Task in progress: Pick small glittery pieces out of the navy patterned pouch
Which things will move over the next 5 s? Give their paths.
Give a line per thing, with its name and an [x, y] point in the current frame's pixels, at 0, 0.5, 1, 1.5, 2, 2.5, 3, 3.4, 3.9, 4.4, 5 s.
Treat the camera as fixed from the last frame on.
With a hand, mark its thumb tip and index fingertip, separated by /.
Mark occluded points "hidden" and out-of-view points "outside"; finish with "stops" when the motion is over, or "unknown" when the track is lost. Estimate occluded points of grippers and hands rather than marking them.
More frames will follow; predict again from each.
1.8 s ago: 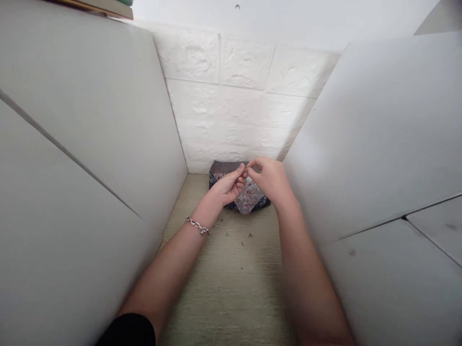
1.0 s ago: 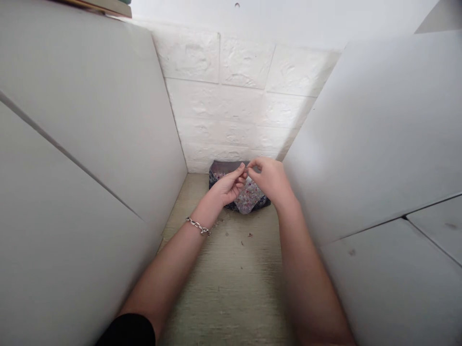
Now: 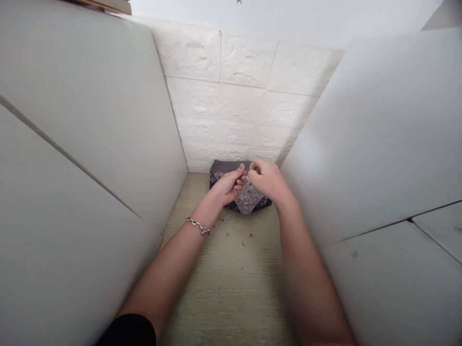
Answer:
left hand: [244, 166]/[246, 174] [235, 173]/[241, 167] [238, 172]/[241, 166] [241, 164]/[244, 168] stops
right hand: [250, 172]/[249, 176] [260, 158]/[259, 162] [272, 149]/[269, 151] [251, 167]/[248, 167] [248, 169]/[246, 171] [248, 170]/[247, 173] [247, 168]/[246, 171] [247, 168]/[247, 172] [246, 167]/[247, 172] [247, 168]/[248, 172] [245, 168]/[244, 173]

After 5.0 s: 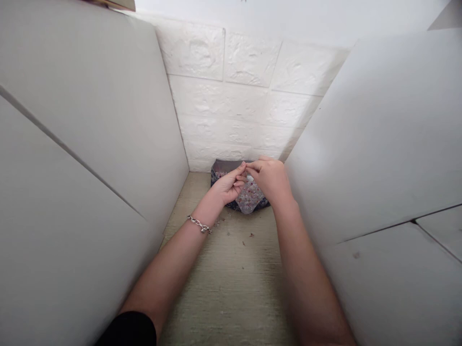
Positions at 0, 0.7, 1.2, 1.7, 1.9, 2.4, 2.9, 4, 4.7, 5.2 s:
left hand: [244, 165]/[244, 167] [248, 167]/[247, 169] [238, 175]/[242, 163] [240, 166]/[245, 165] [243, 169]/[247, 165] [246, 168]/[249, 166] [244, 165]/[249, 166] [248, 167]/[251, 173] stops
right hand: [247, 167]/[245, 172] [250, 169]/[250, 172] [269, 156]/[264, 159] [267, 151]/[261, 153] [257, 161]/[253, 163] [253, 167]/[250, 168] [253, 168]/[249, 170] [254, 170]/[252, 176] stops

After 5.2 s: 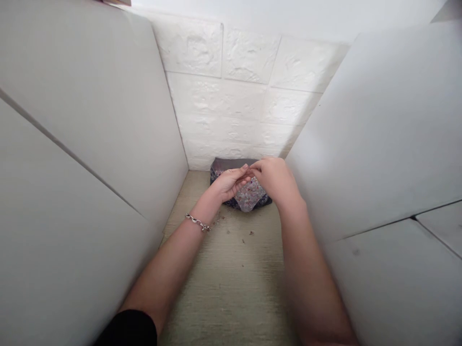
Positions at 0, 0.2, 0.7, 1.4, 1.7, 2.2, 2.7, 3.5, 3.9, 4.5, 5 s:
small glittery beaded piece: [249, 169] [249, 169] [249, 169] [249, 170] [249, 169] [248, 169] [243, 170] [239, 167] [244, 165] stops
left hand: [247, 167]/[252, 172] [247, 167]/[252, 172] [247, 167]/[252, 172] [248, 167]/[253, 172] [248, 167]/[251, 173] [247, 167]/[250, 171] [245, 168]/[247, 170] [236, 167]/[237, 163] [240, 167]/[243, 162] stops
right hand: [254, 168]/[249, 174] [254, 168]/[249, 172] [255, 168]/[252, 175] [254, 169]/[253, 178] [252, 169]/[249, 176] [250, 168]/[245, 172] [247, 169]/[248, 173] [270, 156]/[271, 159] [276, 152]/[267, 153] [265, 155]/[263, 155] [263, 154]/[256, 154]

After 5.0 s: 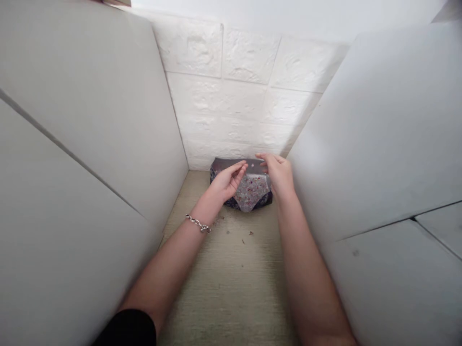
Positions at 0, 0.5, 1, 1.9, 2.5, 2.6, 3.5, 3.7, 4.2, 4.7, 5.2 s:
left hand: [242, 166]/[245, 162] [245, 169]/[248, 164] [242, 164]/[246, 164] [246, 164]/[249, 170] [247, 166]/[249, 173] [248, 166]/[249, 173] [246, 162]/[247, 173] [246, 163]/[244, 173] [244, 163]/[245, 169] [236, 172]/[237, 160] [237, 162]/[242, 163]
right hand: [263, 154]/[256, 155] [263, 155]/[259, 156] [256, 163]/[251, 166] [256, 166]/[252, 171] [255, 167]/[250, 172] [255, 167]/[249, 172] [249, 168]/[243, 172] [246, 167]/[243, 171] [251, 169]/[247, 173] [280, 141]/[272, 143] [268, 147]/[261, 151]

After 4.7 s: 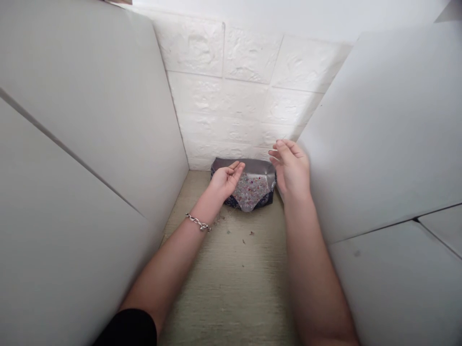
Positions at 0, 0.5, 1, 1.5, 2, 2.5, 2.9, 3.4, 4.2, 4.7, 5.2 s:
small glittery beaded piece: [239, 166] [240, 164] [249, 166] [249, 166] [248, 166] stops
left hand: [236, 172]/[238, 160] [238, 162]/[243, 163] [245, 169]/[249, 164] [246, 167]/[251, 166] [246, 165]/[249, 166] [246, 164]/[249, 166] [247, 165]/[250, 168] [247, 165]/[250, 166] [246, 165]/[249, 167] [246, 163]/[248, 168] [242, 166]/[246, 166]
right hand: [281, 141]/[273, 143] [269, 147]/[262, 150] [254, 165]/[249, 166] [255, 165]/[250, 167] [254, 166]/[249, 169] [254, 166]/[251, 171] [253, 166]/[250, 172] [256, 166]/[252, 170] [250, 166]/[249, 173] [248, 167]/[245, 169] [256, 162]/[255, 167]

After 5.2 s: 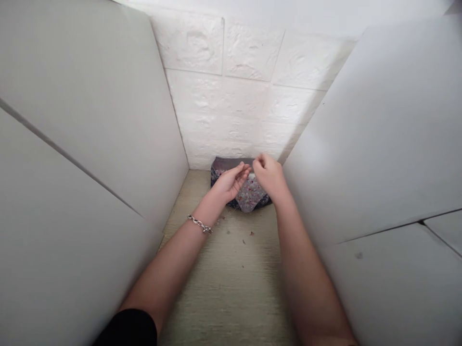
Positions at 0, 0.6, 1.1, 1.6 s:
right hand: [257, 162]/[256, 167] [277, 143]/[273, 148] [278, 143]/[271, 144] [256, 163]/[253, 165]

